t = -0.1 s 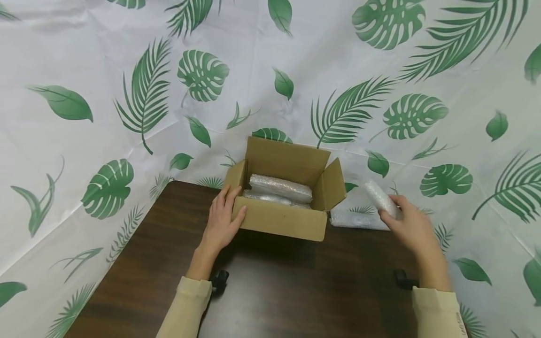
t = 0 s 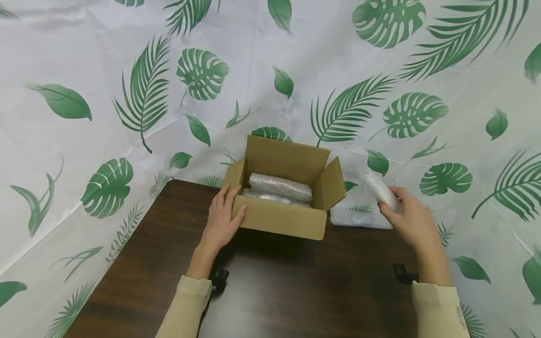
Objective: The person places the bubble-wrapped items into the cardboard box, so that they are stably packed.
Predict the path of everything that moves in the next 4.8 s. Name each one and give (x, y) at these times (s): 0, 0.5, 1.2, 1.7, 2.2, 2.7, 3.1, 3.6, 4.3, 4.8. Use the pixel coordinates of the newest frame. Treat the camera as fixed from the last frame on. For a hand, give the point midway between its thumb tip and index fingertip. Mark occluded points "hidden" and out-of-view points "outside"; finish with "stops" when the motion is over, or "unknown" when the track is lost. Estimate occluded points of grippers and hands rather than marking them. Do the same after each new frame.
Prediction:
white bubble-wrapped roll: (382, 194) (367, 159) (288, 163) (277, 184) (273, 195) stops
right hand: (386, 197) (372, 163) (298, 166) (278, 184) (276, 187) (297, 187) (335, 190) (371, 214) (362, 227) (359, 223)

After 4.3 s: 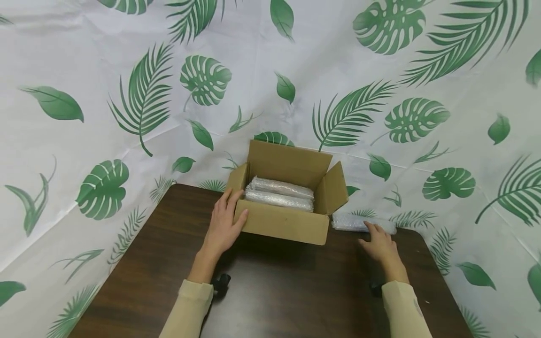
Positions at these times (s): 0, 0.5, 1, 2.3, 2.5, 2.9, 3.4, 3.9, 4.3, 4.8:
bluish bubble-wrapped roll: (363, 223) (364, 224) (363, 220) (370, 224) (374, 209) (385, 174) (355, 144) (287, 179) (282, 193) (284, 196)
right hand: (365, 231) (361, 227) (360, 224) (373, 224) (379, 209) (389, 176) (355, 147) (290, 175) (283, 187) (283, 192)

